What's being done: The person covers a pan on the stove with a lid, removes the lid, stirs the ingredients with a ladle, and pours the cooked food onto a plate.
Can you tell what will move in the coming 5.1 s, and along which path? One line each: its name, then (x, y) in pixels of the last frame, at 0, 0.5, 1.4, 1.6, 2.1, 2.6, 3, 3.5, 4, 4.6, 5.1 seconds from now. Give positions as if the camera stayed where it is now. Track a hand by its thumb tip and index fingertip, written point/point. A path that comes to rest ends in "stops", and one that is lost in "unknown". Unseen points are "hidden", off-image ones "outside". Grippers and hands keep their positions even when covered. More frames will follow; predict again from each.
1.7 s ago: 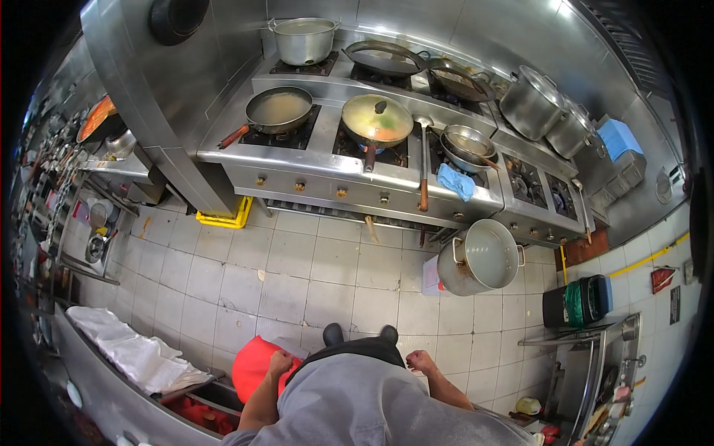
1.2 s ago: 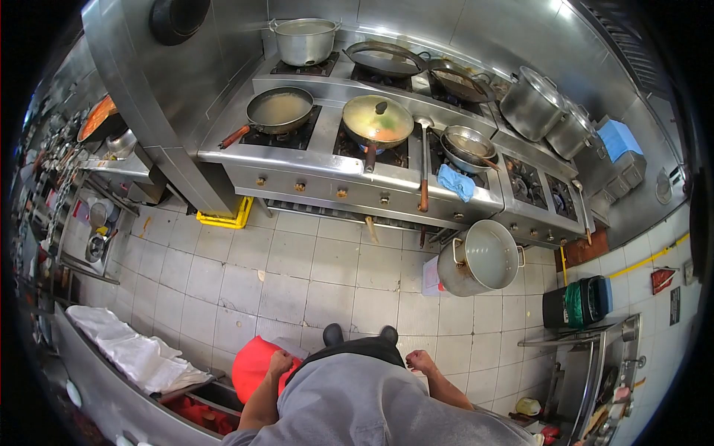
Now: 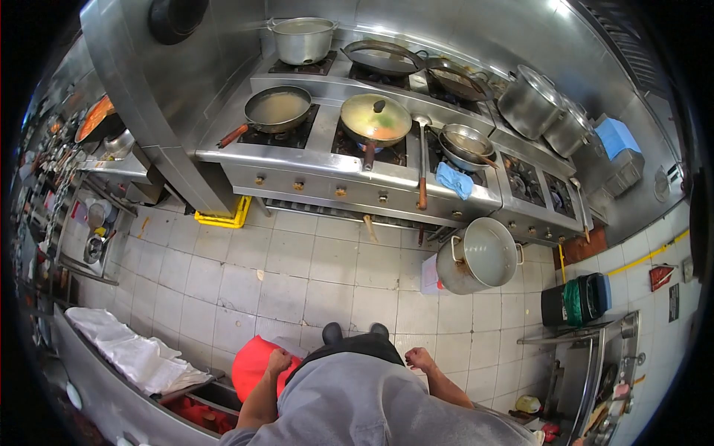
left hand: (290, 352)/(290, 356) (291, 353)/(292, 357) (292, 352)/(293, 356) (292, 354)/(293, 358) (292, 353)/(292, 357) (284, 354)/(285, 359) (284, 375)/(286, 378) (284, 384)/(287, 387) (309, 403)/(313, 405) (335, 407)/(339, 409) (333, 407)/(337, 408)
right hand: (407, 352)/(405, 354) (407, 350)/(406, 352) (410, 351)/(407, 353) (409, 352)/(408, 354) (407, 351)/(405, 352) (401, 347)/(399, 349) (393, 336)/(393, 339) (372, 310)/(370, 312) (351, 234)/(350, 234) (337, 189)/(342, 193) (340, 199)/(343, 203)

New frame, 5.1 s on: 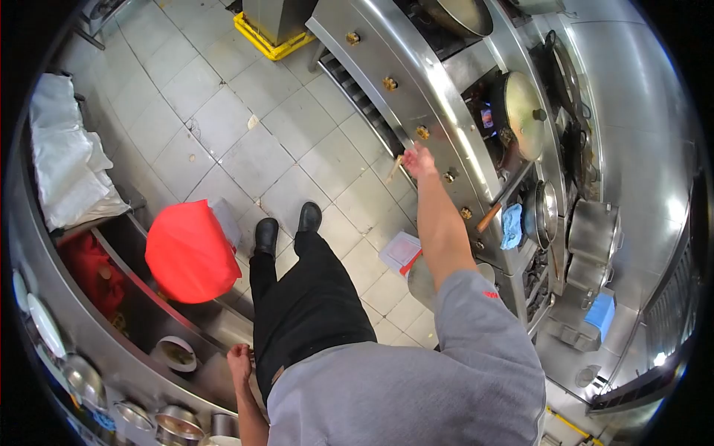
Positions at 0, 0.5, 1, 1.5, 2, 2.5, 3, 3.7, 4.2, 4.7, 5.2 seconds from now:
left hand: (244, 342)/(248, 345) (221, 329)/(224, 332) (153, 334)/(150, 332) (155, 348)/(149, 346) (161, 346)/(153, 347) (160, 343)/(152, 342) (160, 344)/(153, 344) (157, 341)/(153, 341) (165, 355)/(158, 354) (163, 353)/(158, 351) (158, 342)/(154, 344)
right hand: (417, 139)/(413, 143) (323, 265)/(328, 265) (345, 268)/(345, 269) (342, 299)/(344, 302) (356, 341)/(355, 346) (347, 342)/(347, 343) (352, 341)/(354, 342) (358, 337)/(358, 339) (359, 338)/(359, 339) (357, 337)/(357, 340) (355, 339)/(353, 341)

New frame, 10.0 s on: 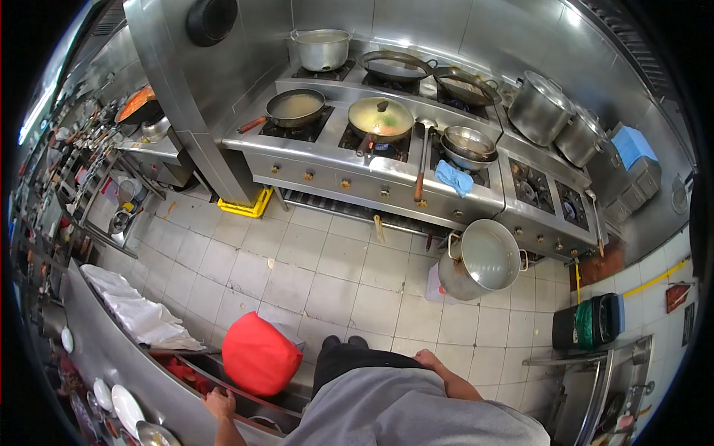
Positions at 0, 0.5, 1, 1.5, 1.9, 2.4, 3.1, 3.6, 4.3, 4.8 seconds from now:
long steel ladle with wooden grip: (423, 158) (423, 158) (423, 158) (423, 158) (423, 158) (423, 158) (423, 158) (423, 158) (422, 155) (431, 144)
left hand: (228, 390)/(223, 393) (227, 390)/(222, 392) (227, 389)/(223, 393) (228, 389)/(223, 393) (228, 389)/(223, 393) (303, 365)/(298, 362) (286, 347)/(284, 354) (280, 267)/(277, 271) (355, 119)/(354, 118) (383, 103)/(378, 100)
right hand: (409, 354)/(415, 359) (409, 355)/(415, 358) (409, 354)/(415, 358) (408, 355)/(415, 358) (409, 355)/(414, 358) (405, 347)/(411, 352) (396, 327)/(402, 332) (386, 285)/(388, 292) (410, 195)/(423, 195) (417, 185)/(419, 188)

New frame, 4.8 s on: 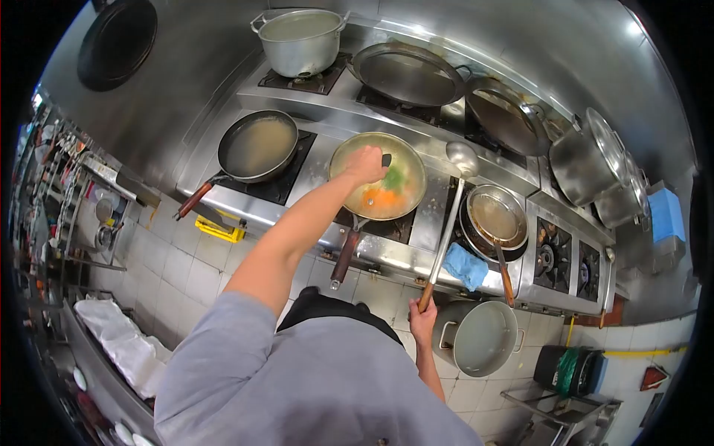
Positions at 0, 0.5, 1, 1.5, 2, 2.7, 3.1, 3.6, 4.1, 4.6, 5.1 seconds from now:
glass lid with black knob: (378, 174) (390, 144) (361, 129) (286, 137) (294, 128) stops
long steel ladle with wooden grip: (445, 231) (447, 260) (445, 267) (447, 278) (448, 258) (439, 252) (447, 261) (443, 242) (400, 217) (404, 222) (396, 211)
left hand: (383, 167)/(375, 157) (377, 124)/(370, 131) (349, 111)/(336, 115) (286, 122)/(279, 115) (297, 114)/(287, 108) (372, 264)/(365, 263) (363, 258)/(360, 258) (360, 260)/(355, 261) (350, 260)/(345, 256) stops
right hand: (414, 296)/(417, 300) (404, 305)/(404, 315) (403, 303)/(401, 312) (406, 318)/(405, 329) (406, 305)/(406, 315) (405, 298)/(407, 303) (416, 308)/(417, 314) (425, 297)/(427, 303) (414, 255)/(423, 254) (425, 265)/(435, 262) (411, 250)/(419, 248)

